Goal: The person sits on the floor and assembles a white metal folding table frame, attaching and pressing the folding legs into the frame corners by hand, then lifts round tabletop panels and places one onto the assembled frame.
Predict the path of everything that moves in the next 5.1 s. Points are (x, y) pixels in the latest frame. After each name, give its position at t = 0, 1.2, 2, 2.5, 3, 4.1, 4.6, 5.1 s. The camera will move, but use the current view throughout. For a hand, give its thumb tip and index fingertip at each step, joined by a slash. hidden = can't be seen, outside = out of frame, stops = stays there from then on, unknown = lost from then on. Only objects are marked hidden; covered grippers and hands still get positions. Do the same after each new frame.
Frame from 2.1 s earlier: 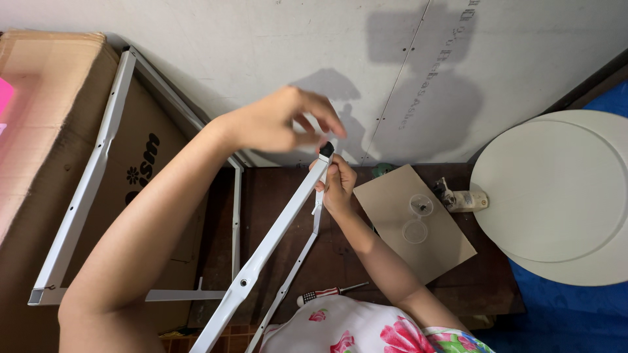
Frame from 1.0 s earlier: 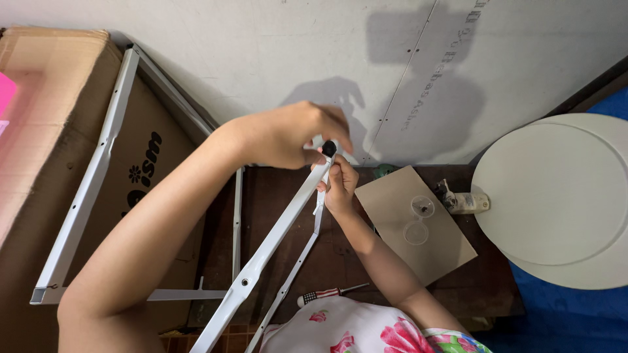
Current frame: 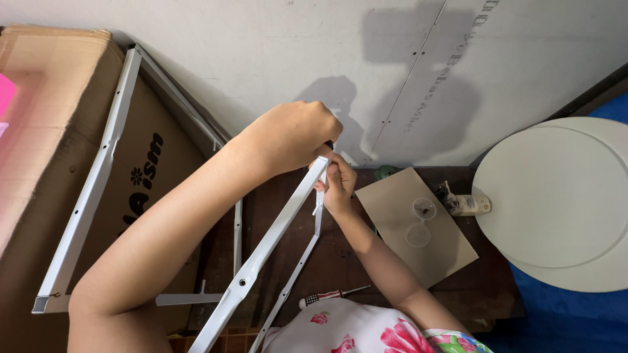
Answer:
white metal leg frame: (250, 272) (249, 267) (246, 279) (236, 292) (235, 295) (252, 298) (250, 322) (278, 281)
black screw-in foot: (329, 145) hidden (350, 148) (386, 161) (425, 209) hidden hidden hidden
left hand: (322, 151)/(309, 145) (323, 144)/(320, 145) (346, 159)/(362, 148) (331, 161)/(369, 128) (320, 168)/(333, 161) (347, 164)/(359, 147) (315, 218)/(339, 183) outside/(221, 350)
right hand: (335, 169)/(318, 159) (336, 167)/(318, 157) (357, 153)/(345, 141) (389, 166)/(387, 161) (427, 210)/(431, 207) (350, 209)/(354, 186) (332, 193)/(337, 174) (336, 188)/(341, 168)

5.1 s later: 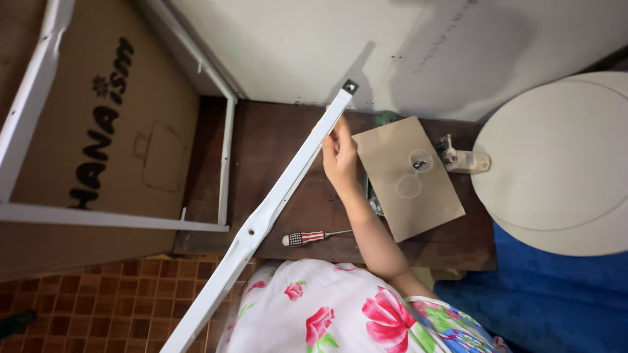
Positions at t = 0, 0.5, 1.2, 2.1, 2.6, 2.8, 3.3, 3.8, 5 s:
white metal leg frame: (256, 226) (271, 210) (352, 154) (398, 52) (360, 18) (359, 10) outside (317, 118) (317, 118)
left hand: (186, 319)/(183, 285) (172, 322)/(184, 298) (201, 285)/(220, 271) (235, 84)/(240, 82) (223, 19)/(218, 12) (226, 10)/(213, 2) outside (236, 110)/(218, 95) (138, 252)/(116, 229)
right hand: (324, 134)/(332, 111) (320, 125)/(327, 102) (360, 93)/(376, 73) (441, 46)/(467, 31) (428, 45)/(453, 33) (426, 44)/(451, 30) (424, 40)/(447, 24) (400, 100)/(431, 87) (304, 206)/(299, 201)

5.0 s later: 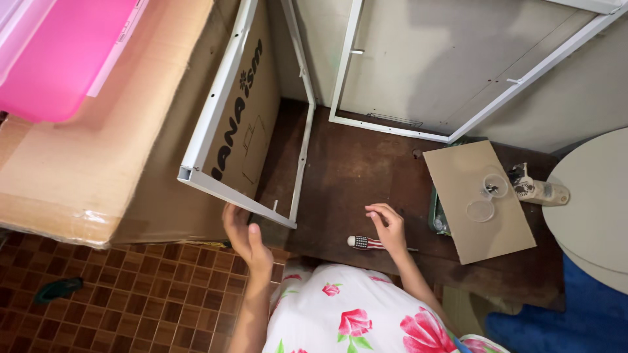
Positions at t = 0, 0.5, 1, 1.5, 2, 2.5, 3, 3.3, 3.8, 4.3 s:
white metal leg frame: (232, 59) (255, 97) (311, 96) (358, 95) (465, 143) (367, 173) (359, 143) (340, 116) (376, 91) (380, 158)
black screw-in foot: hidden hidden hidden hidden hidden hidden hidden hidden (258, 78) (281, 42)
left hand: (253, 223)/(233, 200) (269, 231)/(277, 218) (334, 242)/(332, 233) (371, 235)/(361, 226) (424, 287)/(422, 274) (342, 203)/(322, 189) (353, 164)/(357, 157) (341, 131)/(342, 119) (365, 97)/(369, 81) (380, 138)/(394, 122)
right hand: (372, 211)/(368, 207) (383, 214)/(380, 211) (420, 210)/(417, 205) (464, 201)/(419, 151) (504, 196)/(456, 164) outside/(583, 300) outside (555, 274)/(552, 269) (432, 224)/(431, 218) (404, 215)/(390, 210)

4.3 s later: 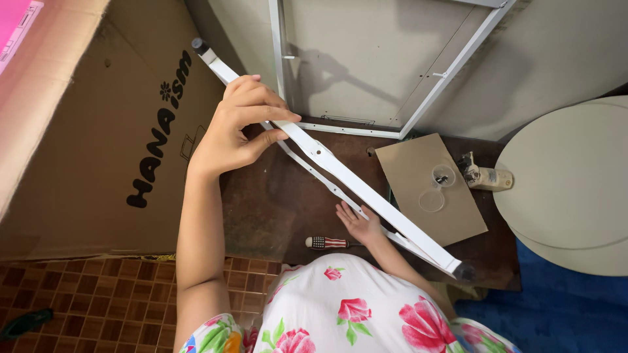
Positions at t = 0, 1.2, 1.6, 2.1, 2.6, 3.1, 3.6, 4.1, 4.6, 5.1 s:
white metal leg frame: (320, 153) (327, 132) (326, 129) (321, 126) (330, 121) (332, 117) (334, 116) (316, 139) stops
black screw-in foot: (197, 44) (201, 35) (197, 33) (194, 26) (209, 14) (210, 15) (213, 19) (187, 37) (182, 38) (188, 34)
left hand: (286, 137)/(294, 120) (300, 125)/(301, 111) (313, 124)/(301, 106) (180, 21)/outside (207, 13)/outside (212, 9)/outside (215, 5)/outside outside (188, 26)/(167, 23) (201, 23)/(179, 26)
right hand: (361, 206)/(348, 202) (397, 282)/(378, 260) (457, 223)/(458, 198) (450, 218)/(438, 206) (456, 213)/(447, 200) (460, 207)/(451, 196) (460, 204)/(453, 190) (443, 235)/(437, 222) (446, 238)/(438, 226) (448, 236)/(441, 223)

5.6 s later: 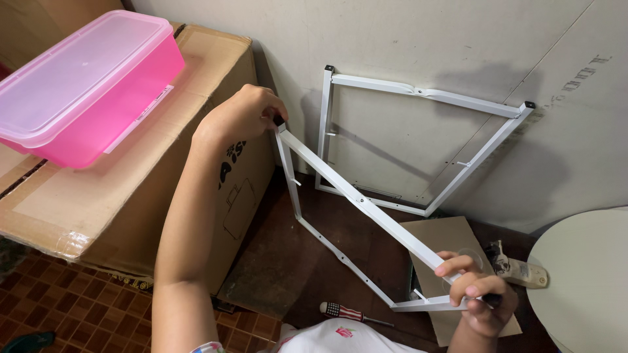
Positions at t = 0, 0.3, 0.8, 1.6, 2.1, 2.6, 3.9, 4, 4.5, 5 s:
left hand: (273, 127)/(286, 116) (282, 116)/(276, 105) (284, 99)/(282, 101) (281, 98)/(279, 96) (286, 107)/(277, 108) (295, 102)/(270, 100) (286, 115)/(284, 107) (277, 119)/(288, 111) (295, 105)/(273, 117) (286, 118)/(293, 113)
right hand: (477, 303)/(468, 287) (479, 305)/(470, 289) (485, 303)/(476, 286) (488, 296)/(480, 281) (479, 304)/(471, 289) (487, 298)/(475, 282) (490, 300)/(479, 284) (490, 300)/(480, 284) (493, 301)/(483, 285) (495, 299)/(485, 285)

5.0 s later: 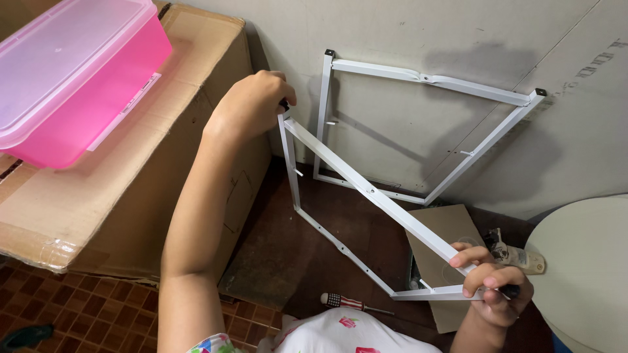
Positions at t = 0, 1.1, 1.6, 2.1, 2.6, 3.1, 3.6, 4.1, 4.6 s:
white metal leg frame: (370, 191) (374, 192) (386, 198) (378, 207) (358, 219) (359, 215) (359, 191) (325, 141) (314, 133)
black screw-in foot: (284, 104) (420, 196) (457, 208) (471, 266) (454, 240) hidden hidden hidden hidden
left hand: (282, 110)/(289, 104) (422, 200)/(424, 186) (418, 198)/(431, 187) (405, 226)/(406, 215) (379, 244)/(381, 231) (399, 258)/(383, 229) (390, 213)/(387, 205) (399, 249)/(388, 195) (383, 229)/(377, 198)
right hand: (496, 292)/(486, 279) (436, 206)/(439, 194) (465, 215)/(474, 211) (474, 266)/(480, 264) (460, 238)/(458, 230) (491, 250)/(486, 244) (421, 278)/(435, 266) (369, 237)/(378, 221) (385, 215)/(395, 219)

